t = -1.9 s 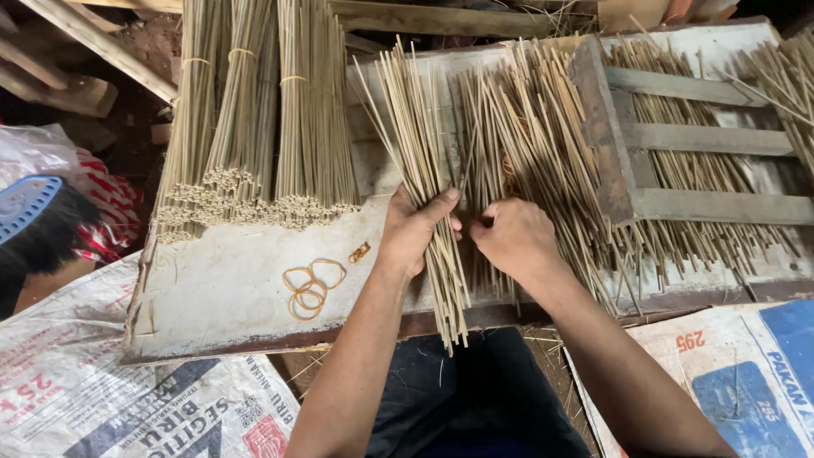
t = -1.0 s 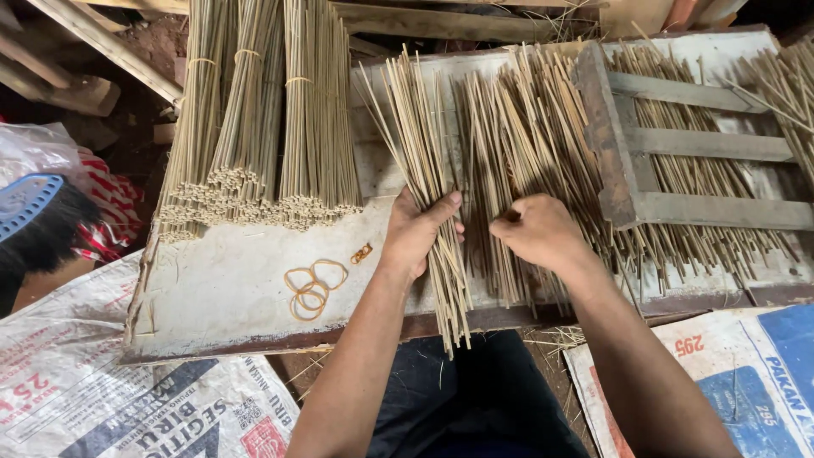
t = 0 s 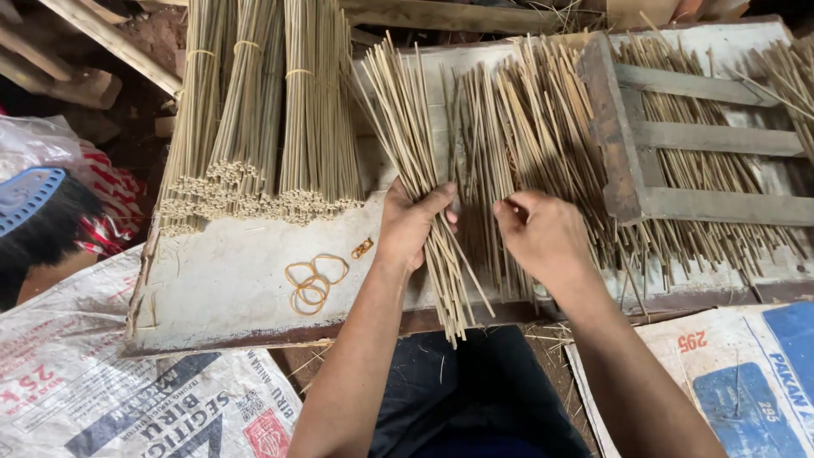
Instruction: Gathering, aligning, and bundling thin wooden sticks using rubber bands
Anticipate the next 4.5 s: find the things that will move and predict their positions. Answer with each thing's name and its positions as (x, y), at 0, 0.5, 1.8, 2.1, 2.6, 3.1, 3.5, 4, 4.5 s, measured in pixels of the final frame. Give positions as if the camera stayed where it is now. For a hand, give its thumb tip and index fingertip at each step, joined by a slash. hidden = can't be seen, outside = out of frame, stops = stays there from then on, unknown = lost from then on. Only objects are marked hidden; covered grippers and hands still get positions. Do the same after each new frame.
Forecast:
bundle of thin wooden sticks: (422, 195) (427, 195) (428, 196) (434, 198) (430, 193) (427, 195) (439, 199) stops
few thin wooden sticks: hidden hidden hidden hidden hidden hidden hidden (546, 210) (531, 141)
left hand: (450, 186)/(432, 186) (461, 191)/(440, 188) (454, 194)/(435, 192) (469, 190)/(448, 185) (459, 192)/(440, 189) (462, 189)/(442, 188) (476, 195)/(450, 184) (467, 197)/(448, 189) (464, 195)/(447, 186)
right hand: (499, 212)/(502, 214) (503, 205)/(511, 223) (495, 209)/(506, 234) (488, 224)/(488, 240) (471, 235)/(497, 228) (491, 219)/(497, 242) (463, 251)/(463, 264) (498, 210)/(507, 209) (529, 151)/(517, 161)

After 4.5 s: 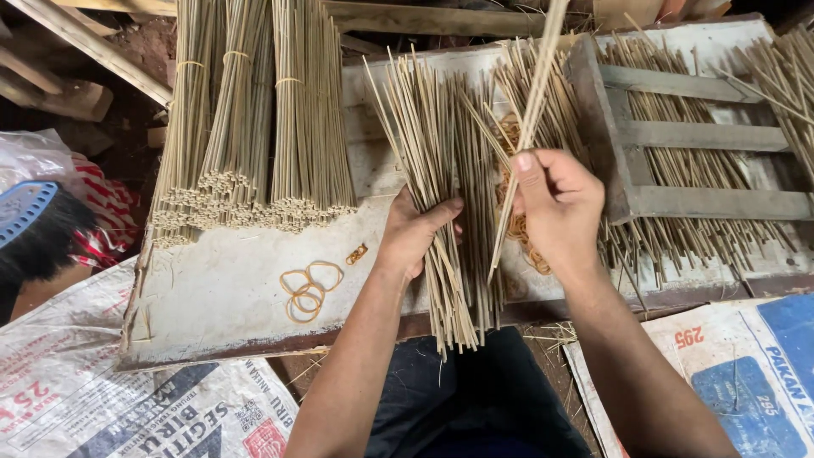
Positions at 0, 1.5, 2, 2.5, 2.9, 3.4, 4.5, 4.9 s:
left hand: (459, 197)/(443, 189) (457, 203)/(438, 190) (454, 199)/(431, 188) (454, 199)/(432, 190) (454, 201)/(432, 192) (458, 202)/(436, 191) (452, 196)/(433, 187) (444, 196)/(424, 186)
right hand: (522, 152)/(510, 163) (487, 210)/(490, 227) (486, 215)/(495, 235) (482, 227)/(496, 228) (511, 210)/(516, 202) (512, 206)/(515, 200) (475, 251)/(488, 256) (490, 256)/(506, 251)

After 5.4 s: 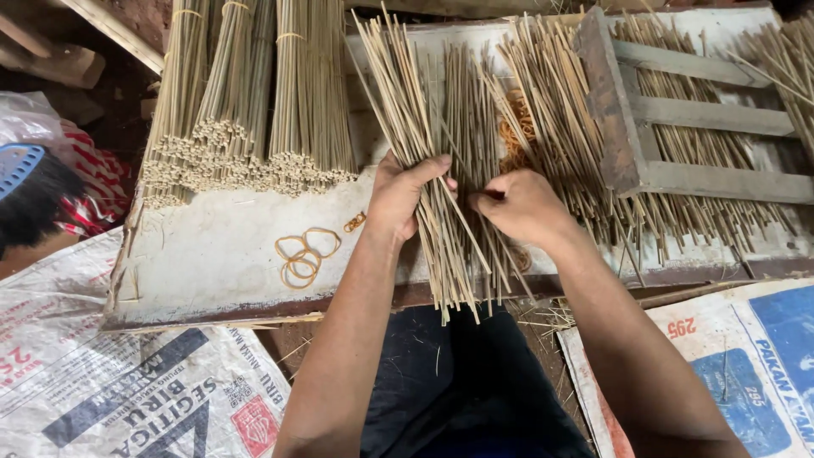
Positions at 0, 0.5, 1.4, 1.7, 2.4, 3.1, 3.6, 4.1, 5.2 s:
bundle of thin wooden sticks: (420, 165) (440, 173) (459, 76) (461, 72) (400, 126) (410, 145) (420, 146) stops
left hand: (445, 157)/(425, 149) (467, 169)/(450, 160) (513, 55)/(476, 9) (517, 51)/outside (431, 126)/(426, 124) (443, 145)/(439, 147) (453, 148)/(447, 148) stops
right hand: (473, 217)/(478, 224) (439, 216)/(460, 235) (422, 164)/(445, 91) (394, 165)/(408, 141) (471, 138)/(455, 163) (486, 185)/(503, 184) (500, 175)/(512, 182) (497, 190)/(507, 191) (488, 197)/(493, 211)

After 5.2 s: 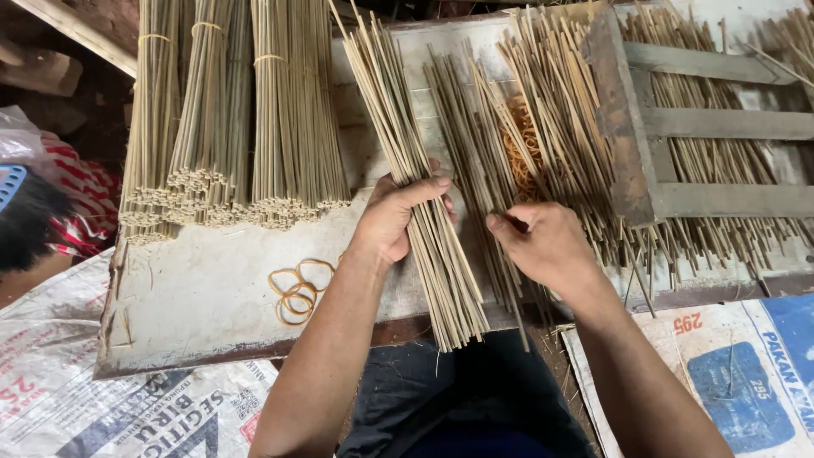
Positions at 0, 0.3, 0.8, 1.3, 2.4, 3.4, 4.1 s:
bundle of thin wooden sticks: (415, 182) (415, 182) (407, 180) (418, 182) (412, 202) (282, 279) (268, 345)
left hand: (456, 186)/(446, 171) (455, 185)/(445, 179) (444, 182)/(433, 173) (449, 180)/(439, 174) (482, 313)/(472, 261) outside/(497, 418) (286, 361)/(282, 357)
right hand: (490, 234)/(495, 247) (499, 209)/(503, 226) (472, 254)/(492, 254) (483, 227)/(480, 230) (376, 377)/(391, 346) (439, 207)/(438, 226) (315, 250)/(332, 197)

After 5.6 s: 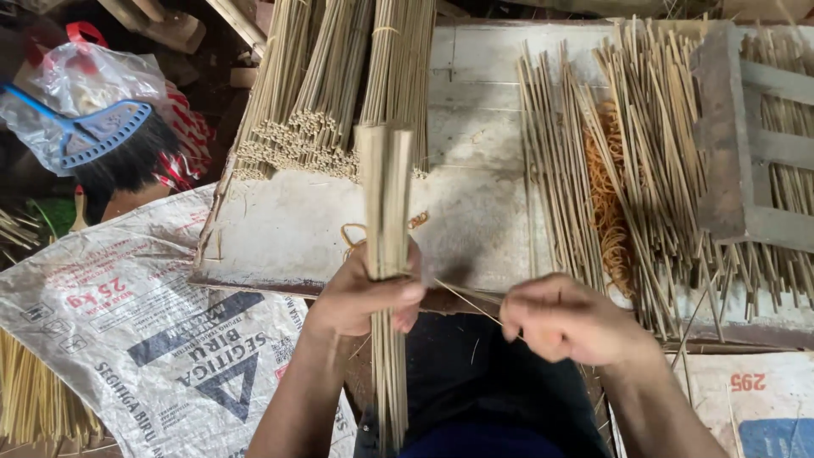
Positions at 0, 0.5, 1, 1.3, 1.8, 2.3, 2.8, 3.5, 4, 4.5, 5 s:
bundle of thin wooden sticks: (388, 274) (405, 305) (435, 288) (520, 243) (615, 209) (331, 232) (432, 163) (444, 73) (439, 72) (447, 78) (447, 78)
orange rubber band: (473, 303) (461, 284) (450, 266) (554, 202) (500, 235) (425, 280) hidden hidden hidden hidden hidden
gray slatted wooden rack: (776, 148) (776, 148) (776, 148) (776, 148) (776, 148) (776, 148) (776, 148) (776, 148) (776, 148) (776, 148) outside
left hand: (419, 295)/(413, 287) (465, 302)/(421, 303) (478, 297)/(458, 269) (504, 361)/(493, 351) (453, 284)/(449, 255) (367, 220)/(389, 235) (451, 124)/(453, 129) (452, 170)/(439, 151) (445, 171)/(438, 150) (614, 216)/(603, 203) outside/(705, 170)
right hand: (519, 312)/(512, 338) (514, 264)/(486, 223) (495, 233)/(509, 190) (547, 137)/(553, 131) (508, 259)/(506, 243) (447, 351)/(463, 374) (433, 276)/(434, 257) (424, 122)/(441, 118) (433, 114)/(441, 112) (653, 251)/(655, 240) (745, 248)/(737, 257)

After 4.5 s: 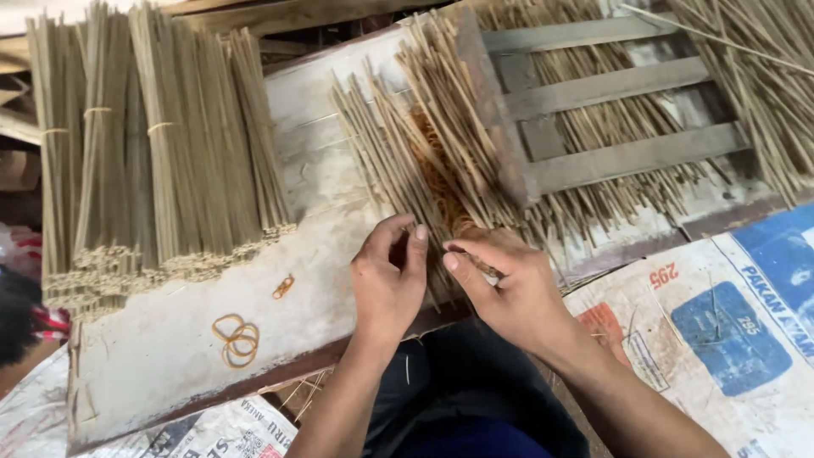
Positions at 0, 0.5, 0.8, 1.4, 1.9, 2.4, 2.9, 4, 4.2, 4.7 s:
gray slatted wooden rack: (608, 87) (605, 87) (605, 80) (590, 82) (585, 79) (396, 115) (260, 173) (290, 163) stops
large heap of loose wooden sticks: (757, 83) (757, 83) (757, 83) (757, 83) (757, 83) (707, 66) (566, 94) stops
left hand: (420, 227)/(411, 215) (565, 146)/(490, 146) (542, 156)/(501, 141) (573, 136)/(491, 109) (537, 143)/(519, 115) (267, 255)/(265, 246) (124, 297)/(136, 280) (485, 54)/(441, 117) (525, 49)/(464, 111) (536, 54)/(487, 100)
right hand: (444, 257)/(446, 244) (524, 216)/(526, 225) (593, 170)/(591, 164) (681, 83)/(705, 72) (615, 112)/(650, 145) (425, 167)/(463, 206) (262, 224)/(308, 247) (488, 77)/(599, 44) (484, 97)/(582, 54) (504, 51)/(573, 74)

